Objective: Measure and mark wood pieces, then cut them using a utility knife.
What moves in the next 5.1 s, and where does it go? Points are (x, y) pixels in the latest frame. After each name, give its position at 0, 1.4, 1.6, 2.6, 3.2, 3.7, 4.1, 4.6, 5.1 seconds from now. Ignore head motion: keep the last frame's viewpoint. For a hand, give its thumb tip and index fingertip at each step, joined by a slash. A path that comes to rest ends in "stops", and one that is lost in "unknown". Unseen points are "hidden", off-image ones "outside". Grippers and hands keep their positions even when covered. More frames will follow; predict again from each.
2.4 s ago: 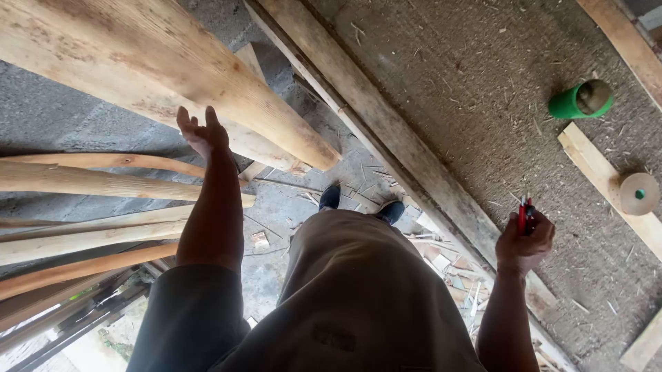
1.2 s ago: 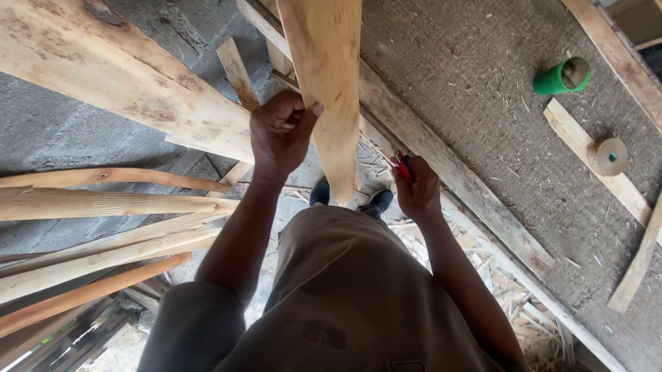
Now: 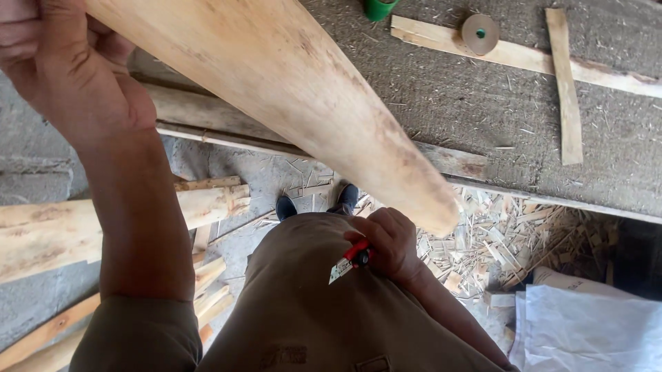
red utility knife: (354, 255) (540, 159) (534, 156) (487, 146) (534, 119) (552, 102) (548, 101) (525, 113) (495, 129)
long wide wood veneer sheet: (284, 88) (465, 121) (459, 121) (456, 120) (463, 124) (454, 121) stops
short narrow wooden guide strip: (565, 87) (565, 87) (565, 87) (565, 87) (565, 87) (549, 68) (549, 69) (568, 82) (595, 101)
left hand: outside/(72, 21) (316, 104)/(315, 107) (296, 100)/(293, 98) (307, 114)/(307, 114) (285, 115)/(287, 118) (328, 118)/(324, 110) (350, 121)/(356, 89) (351, 124)/(358, 99) (340, 111)/(340, 89)
right hand: (344, 234)/(354, 219) (516, 149)/(529, 149) (507, 150)/(524, 146) (468, 141)/(479, 136) (524, 128)/(533, 123) (539, 111)/(566, 100) (537, 114)/(564, 104) unknown

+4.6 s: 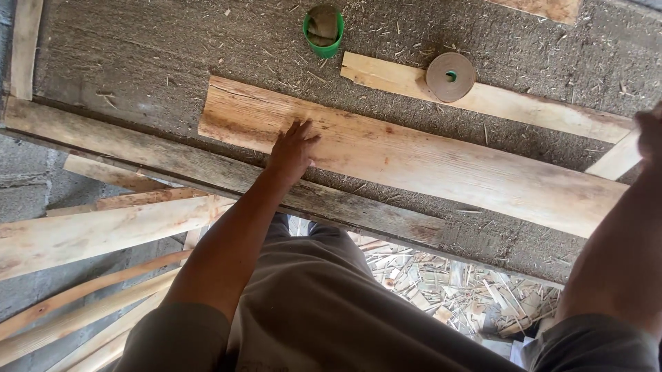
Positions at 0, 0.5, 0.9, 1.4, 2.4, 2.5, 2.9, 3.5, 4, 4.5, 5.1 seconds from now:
red utility knife: (511, 163) (461, 186) (411, 209) (359, 171) (309, 199) (310, 200) stops
long wide wood veneer sheet: (434, 165) (434, 165) (427, 169) (422, 159) (416, 156) stops
short narrow wooden guide strip: (562, 137) (574, 178) (382, 172) (340, 160) (329, 156) stops
left hand: (311, 162)/(319, 136) (295, 151)/(295, 129) (209, 126)/(202, 119) (212, 120)/(207, 110) (325, 161)/(335, 125) (324, 161)/(335, 124) (323, 164)/(334, 125) (323, 163)/(334, 125) (324, 163)/(334, 123) (323, 163)/(333, 123) (322, 169)/(330, 123)

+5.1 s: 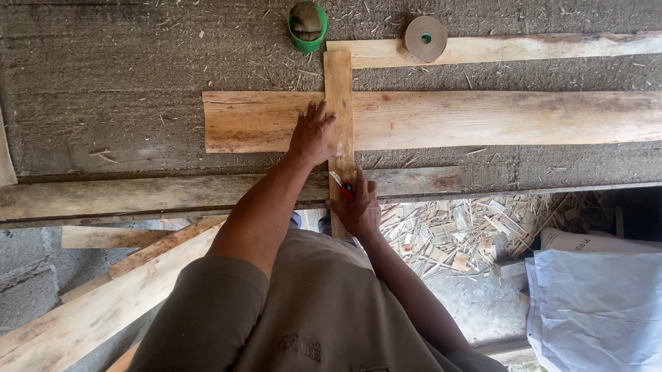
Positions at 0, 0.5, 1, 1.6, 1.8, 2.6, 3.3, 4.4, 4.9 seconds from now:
red utility knife: (345, 189) (376, 145) (361, 116) (351, 107) (351, 110) (354, 148) (359, 166) (353, 128) (356, 163)
left hand: (340, 157)/(335, 111) (328, 145)/(340, 103) (335, 125)/(336, 108) (338, 122)/(342, 109) (338, 124)/(342, 111) (332, 131)/(343, 104) stops
right hand: (329, 206)/(360, 167) (373, 151)/(368, 158) (358, 126)/(368, 116) (356, 124)/(355, 101) (359, 128)/(354, 103) (362, 160)/(359, 140) (369, 177)/(362, 157) (361, 137)/(354, 121) (366, 175)/(357, 159)

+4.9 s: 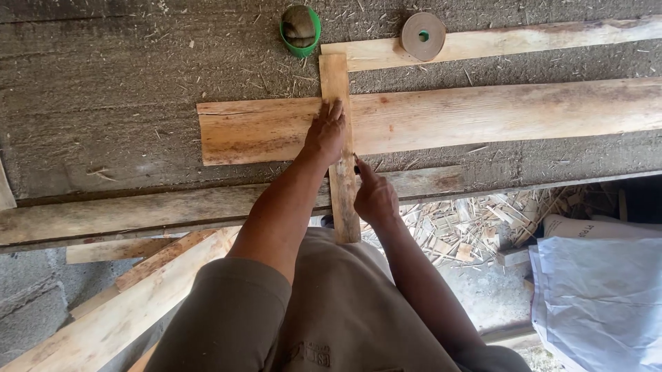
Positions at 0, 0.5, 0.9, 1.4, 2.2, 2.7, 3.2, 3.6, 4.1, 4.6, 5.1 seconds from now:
red utility knife: (358, 168) (364, 138) (351, 107) (353, 123) (358, 175) (359, 113) (349, 108) (352, 124) (360, 195) (372, 200) (475, 156)
short narrow wooden guide strip: (340, 148) (339, 151) (338, 151) (337, 150) (341, 150) (340, 152) (337, 150) (338, 150) (341, 152) (353, 137) (492, 116)
left hand: (328, 134)/(343, 109) (327, 137)/(340, 113) (337, 133)/(339, 117) (331, 138)/(339, 113) (335, 129)/(342, 113) (330, 140)/(338, 113) (334, 137)/(337, 111) (330, 132)/(339, 112) (325, 139)/(343, 108) (334, 142)/(316, 103) (226, 161)/(229, 170)
right hand: (369, 180)/(359, 164) (370, 148)/(363, 137) (359, 121)/(354, 98) (362, 136)/(355, 118) (367, 186)/(359, 167) (366, 129)/(362, 107) (358, 123)/(352, 101) (362, 140)/(353, 123) (357, 209)/(365, 204) (360, 215)/(369, 211) (448, 162)/(458, 162)

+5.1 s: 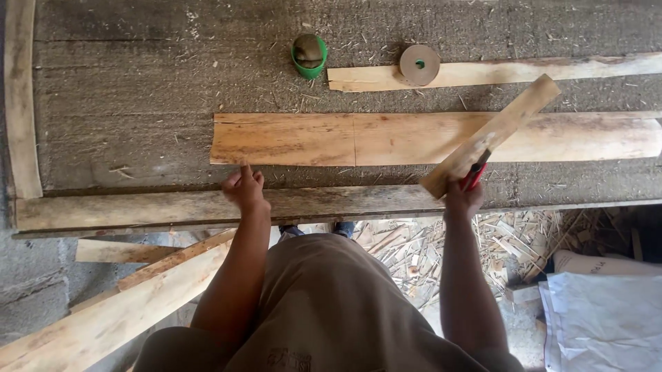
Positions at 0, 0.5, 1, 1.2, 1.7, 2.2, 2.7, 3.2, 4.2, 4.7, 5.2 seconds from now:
red utility knife: (476, 173) (447, 148) (399, 141) (398, 141) (400, 141) (400, 143) (409, 138) (446, 143) (485, 129) (420, 125) (408, 131)
long wide wood veneer sheet: (434, 138) (436, 144) (513, 145) (513, 145) (513, 145) (513, 145) (513, 145) (513, 145) (510, 151) (471, 147) (463, 146)
short narrow wooden guide strip: (491, 135) (503, 142) (512, 128) stops
short wide wood veneer piece: hidden hidden (285, 126) (298, 118) (374, 111) (253, 117) (287, 137) (344, 136) (367, 136) (310, 130) (331, 137)
left hand: (243, 162)/(245, 170) (243, 144)/(244, 144) (258, 138)/(252, 127) (291, 133)/(283, 123) (380, 148)/(365, 115) (236, 134)/(242, 144) (265, 159)/(266, 156) (324, 152)/(324, 150) (355, 160)/(357, 162) (295, 153)/(297, 154) (317, 161)/(320, 162)
right hand: (449, 177)/(460, 178) (444, 155)/(446, 153) (400, 157)/(406, 134) (399, 157)/(406, 135) (396, 154)/(406, 134) (401, 156)/(407, 134) (407, 151)/(409, 146) (429, 145)/(435, 154) (462, 133)/(468, 131) (423, 130)/(426, 124) (403, 141)/(411, 147)

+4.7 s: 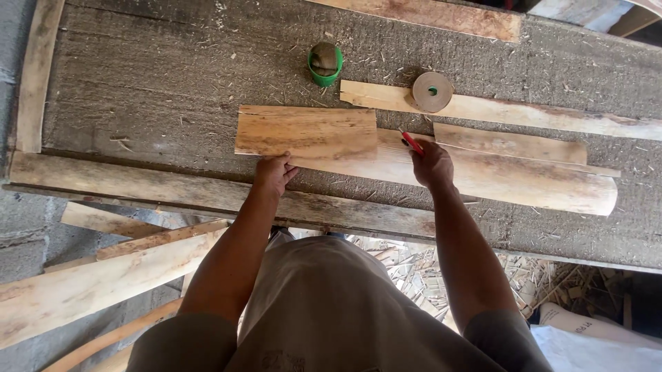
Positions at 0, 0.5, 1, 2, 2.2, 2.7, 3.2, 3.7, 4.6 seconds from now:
red utility knife: (412, 143) (400, 146) (417, 149) (428, 156) (427, 155) (412, 146) (407, 140) (394, 144) (388, 148)
long wide wood veneer sheet: (455, 168) (449, 167) (446, 166) (444, 167) (444, 168) (429, 163) stops
short wide wood veneer piece: (307, 132) (326, 141) (334, 141) (353, 146) (352, 147) (334, 145) (333, 143) (328, 146) (326, 143)
left hand: (289, 153)/(291, 154) (309, 163)/(311, 164) (305, 159)/(306, 165) (288, 144)/(286, 140) (286, 144)/(286, 141) (266, 143)/(266, 140) (266, 142)/(265, 138) (262, 142)/(263, 138) (264, 135)/(255, 122)
right hand: (414, 148)/(417, 142) (394, 155)/(401, 162) (396, 160)/(403, 161) (411, 166)/(416, 169) (410, 165)/(415, 169) (397, 155)/(403, 163) (394, 149)/(400, 157) (389, 153)/(396, 146) (379, 163)/(391, 142)

